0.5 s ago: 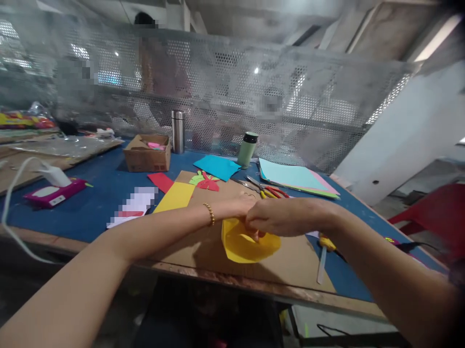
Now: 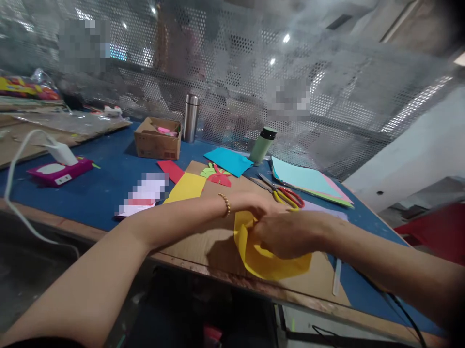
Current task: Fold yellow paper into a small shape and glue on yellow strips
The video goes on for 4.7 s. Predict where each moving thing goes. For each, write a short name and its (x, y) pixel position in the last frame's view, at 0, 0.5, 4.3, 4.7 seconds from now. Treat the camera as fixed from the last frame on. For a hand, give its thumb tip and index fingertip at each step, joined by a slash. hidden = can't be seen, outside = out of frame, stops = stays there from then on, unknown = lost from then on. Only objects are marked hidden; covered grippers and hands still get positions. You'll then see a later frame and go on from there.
creased yellow paper sheet: (267, 255) (264, 261) (260, 232) (255, 226)
right hand: (268, 229)/(267, 232) (268, 249)/(263, 260) (263, 226)/(260, 234) (255, 231)/(248, 229)

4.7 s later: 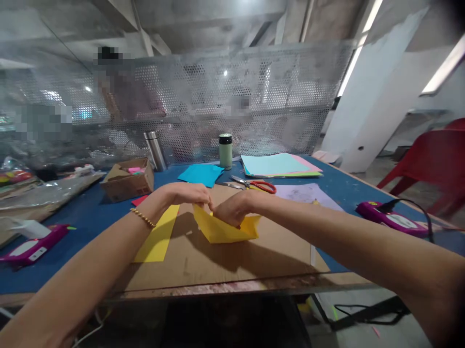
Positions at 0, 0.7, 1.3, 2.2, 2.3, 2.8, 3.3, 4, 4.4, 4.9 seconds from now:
creased yellow paper sheet: (225, 228) (231, 231) (229, 229) (242, 245) (243, 246) (238, 243) (236, 245) stops
left hand: (209, 206)/(214, 213) (225, 222)/(220, 219) (222, 232)/(218, 214) unknown
right hand: (228, 233)/(223, 233) (233, 225)/(230, 216) (239, 233)/(230, 213) (235, 231)/(229, 225) (233, 230)/(229, 225) (241, 233)/(235, 226) (239, 232)/(236, 225) (239, 233)/(235, 225) (239, 233)/(236, 225) (235, 232)/(236, 225)

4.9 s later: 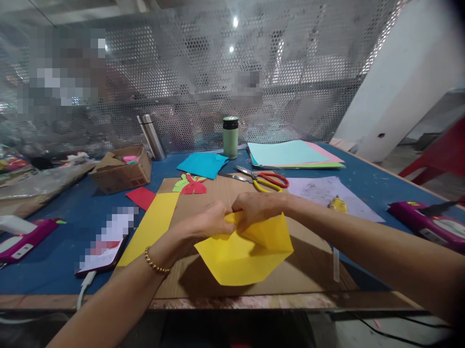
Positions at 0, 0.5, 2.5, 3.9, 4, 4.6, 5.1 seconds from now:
creased yellow paper sheet: (243, 250) (250, 251) (259, 252) (257, 250) (255, 249) (254, 259) (234, 253)
left hand: (232, 231)/(233, 230) (229, 232)/(232, 230) (221, 236)/(223, 231) (231, 238)/(228, 233) (233, 238)/(228, 232) (239, 236)/(233, 233) (241, 234)/(236, 234)
right hand: (240, 233)/(240, 224) (241, 230)/(239, 225) (242, 227)/(237, 233) (255, 232)/(234, 238) (255, 233)/(235, 238) (258, 227)/(252, 232) (257, 225)/(252, 226)

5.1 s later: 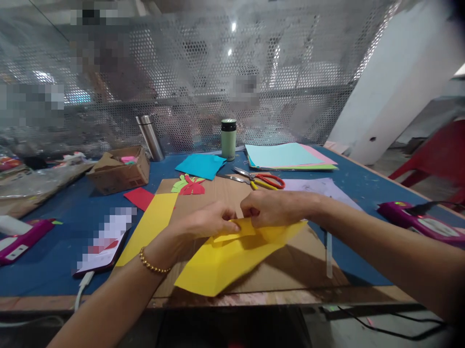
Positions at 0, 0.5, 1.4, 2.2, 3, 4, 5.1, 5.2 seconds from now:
creased yellow paper sheet: (232, 251) (216, 244) (206, 263) (208, 262) (212, 254) (228, 235) (234, 242) (238, 247)
left hand: (239, 233)/(234, 233) (215, 209)/(207, 209) (216, 227)/(211, 229) (214, 224)/(210, 227) (212, 215)/(208, 218) (201, 212)/(205, 214) (201, 216)/(207, 219) (203, 215)/(207, 219)
right hand: (254, 225)/(250, 225) (229, 199)/(230, 206) (220, 224)/(227, 227) (221, 223)/(229, 230) (228, 198)/(232, 209) (238, 206)/(243, 211) (239, 214)/(241, 221) (240, 215)/(242, 221)

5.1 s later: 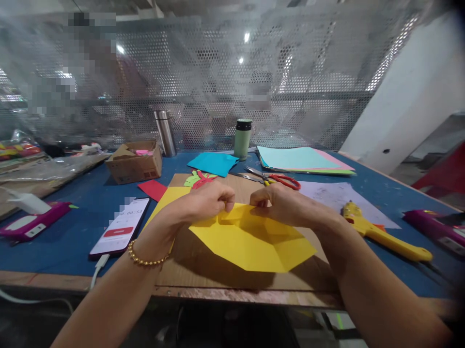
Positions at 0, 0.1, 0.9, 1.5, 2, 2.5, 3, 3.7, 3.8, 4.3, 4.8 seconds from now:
creased yellow paper sheet: (252, 238) (257, 243) (249, 247) (257, 257) (258, 258) (257, 252) (259, 253) (259, 252) (260, 255) (260, 248) (265, 261)
left hand: (219, 209)/(225, 212) (221, 208)/(225, 212) (235, 209)/(234, 219) (233, 218)/(224, 224) (233, 218)/(220, 222) (229, 222)/(218, 222) (235, 216)/(220, 220) (235, 218)/(222, 222) (236, 219)/(224, 222) (230, 223)/(220, 218) (230, 226)/(218, 220)
right hand: (257, 211)/(259, 217) (257, 211)/(260, 218) (259, 215)/(261, 221) (257, 219)/(259, 226) (257, 217)/(259, 225) (258, 217)/(261, 223) (259, 217)/(260, 222) (250, 215)/(249, 223) (253, 216)/(250, 223) (254, 208)/(253, 218) (241, 215)/(238, 224)

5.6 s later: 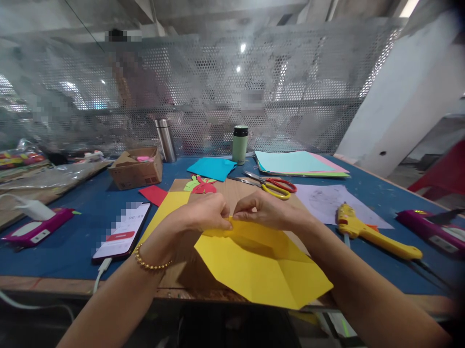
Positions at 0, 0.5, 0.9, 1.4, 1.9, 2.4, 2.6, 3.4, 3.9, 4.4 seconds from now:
creased yellow paper sheet: (260, 263) (266, 253) (266, 251) (267, 252) (267, 251) (268, 258) (270, 261) (259, 257) (258, 260) (254, 262)
left hand: (227, 227)/(216, 224) (225, 224)/(217, 222) (223, 223)/(220, 227) (223, 220)/(218, 224) (221, 220)/(218, 225) (222, 221)/(216, 222) (230, 223)/(215, 221) (227, 221)/(213, 224) (229, 220)/(224, 227) (229, 216)/(227, 225)
right hand: (236, 217)/(238, 224) (244, 212)/(243, 221) (240, 211)/(244, 221) (237, 214)/(245, 221) (236, 214)/(242, 222) (237, 214)/(242, 223) (235, 214)/(241, 223) (245, 219)/(248, 227) (248, 219)/(248, 228) (244, 208)/(257, 222)

